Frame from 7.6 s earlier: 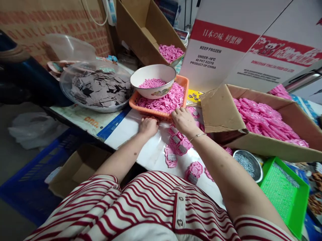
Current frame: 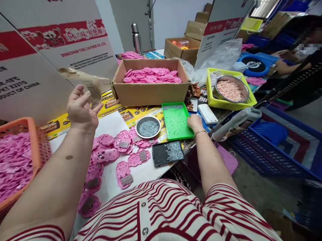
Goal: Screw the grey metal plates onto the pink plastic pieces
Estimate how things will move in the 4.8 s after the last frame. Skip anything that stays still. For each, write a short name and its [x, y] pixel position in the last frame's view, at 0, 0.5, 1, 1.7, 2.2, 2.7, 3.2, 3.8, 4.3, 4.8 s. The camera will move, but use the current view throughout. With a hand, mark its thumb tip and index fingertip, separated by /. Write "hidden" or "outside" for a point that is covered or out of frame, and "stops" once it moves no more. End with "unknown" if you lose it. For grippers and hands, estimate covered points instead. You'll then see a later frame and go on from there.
strip of brown packing tape: [87, 80] [86, 79] [85, 78] [97, 90] [95, 86] stops
green plastic tray: [178, 120] [180, 121] [185, 120] [195, 116] [194, 112] [189, 110] [187, 110] [187, 111] [184, 106] [184, 106]
right hand: [185, 119]/[189, 117] [188, 120]/[192, 118] [193, 119]/[197, 118] [204, 116]/[209, 116] [202, 114]/[207, 113] [194, 114]/[199, 114] [192, 114]/[196, 114] [186, 116]/[188, 110] [274, 184]/[261, 174] [122, 91]/[120, 84]

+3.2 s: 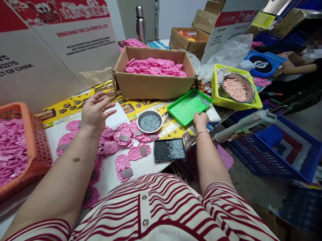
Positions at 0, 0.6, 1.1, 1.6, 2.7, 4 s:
pile of pink pieces with grey plates: [106, 143] [106, 143] [106, 143] [106, 143] [83, 143] [69, 110]
left hand: [110, 99]/[105, 93] [120, 119]/[115, 108] [117, 157]/[115, 146] [97, 174]/[95, 166] [91, 175]/[77, 163] [102, 125]/[100, 115]
right hand: [195, 111]/[199, 112] [190, 114]/[193, 107] [289, 191]/[281, 181] [126, 82]/[124, 74] [125, 71]/[129, 59] [110, 107]/[111, 100]

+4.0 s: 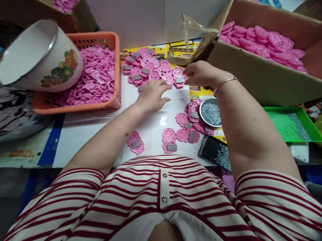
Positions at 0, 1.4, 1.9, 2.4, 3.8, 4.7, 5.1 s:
pile of pink pieces with grey plates: [151, 69] [152, 76] stops
pink piece with grey plate: hidden [183, 94] [177, 93] [170, 92] stops
pink piece with grey plate: [194, 111] [194, 111] [195, 100] [182, 93] stops
left hand: [168, 98]/[172, 87] [177, 96]/[175, 90] [194, 108]/[194, 102] [208, 122]/[206, 119] [212, 164]/[217, 140] [229, 170]/[232, 154] [220, 165]/[224, 161]

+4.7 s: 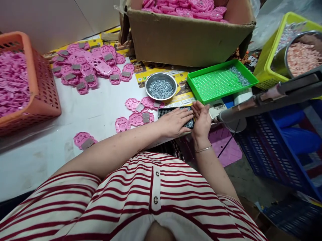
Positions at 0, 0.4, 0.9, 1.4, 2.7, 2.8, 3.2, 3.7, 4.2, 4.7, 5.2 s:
black screw tray: [176, 118] [174, 118] [176, 119] [174, 119] [169, 118] [169, 117] [169, 118] [170, 118] stops
left hand: [190, 131]/[192, 116] [182, 129]/[187, 125] [181, 121]/[185, 115] [183, 118]/[184, 114] [168, 145]/[169, 121] [175, 145]/[176, 118] [170, 143]/[170, 115] [175, 142]/[179, 122] [184, 123]/[186, 122] [186, 122]/[186, 122] [187, 120]/[184, 120]
right hand: [210, 104]/[195, 100] [209, 102]/[191, 100] [206, 105]/[189, 104] [206, 105]/[189, 105] [185, 105]/[180, 101] [184, 105]/[179, 100] [186, 104]/[178, 103] [210, 105]/[192, 104] [212, 106]/[193, 106] stops

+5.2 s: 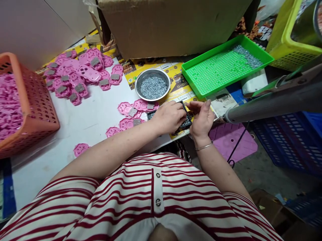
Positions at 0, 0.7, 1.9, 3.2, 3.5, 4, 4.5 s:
left hand: [186, 118]/[184, 118] [180, 118]/[182, 112] [183, 120]/[183, 110] [176, 142]/[183, 120] [179, 141]/[183, 117] [183, 135]/[180, 110] [169, 145]/[166, 118]
right hand: [212, 100]/[190, 103] [211, 101]/[191, 103] [208, 102]/[190, 104] [205, 101]/[187, 103] [205, 101]/[187, 104] [205, 102]/[187, 104] [190, 103]/[182, 100]

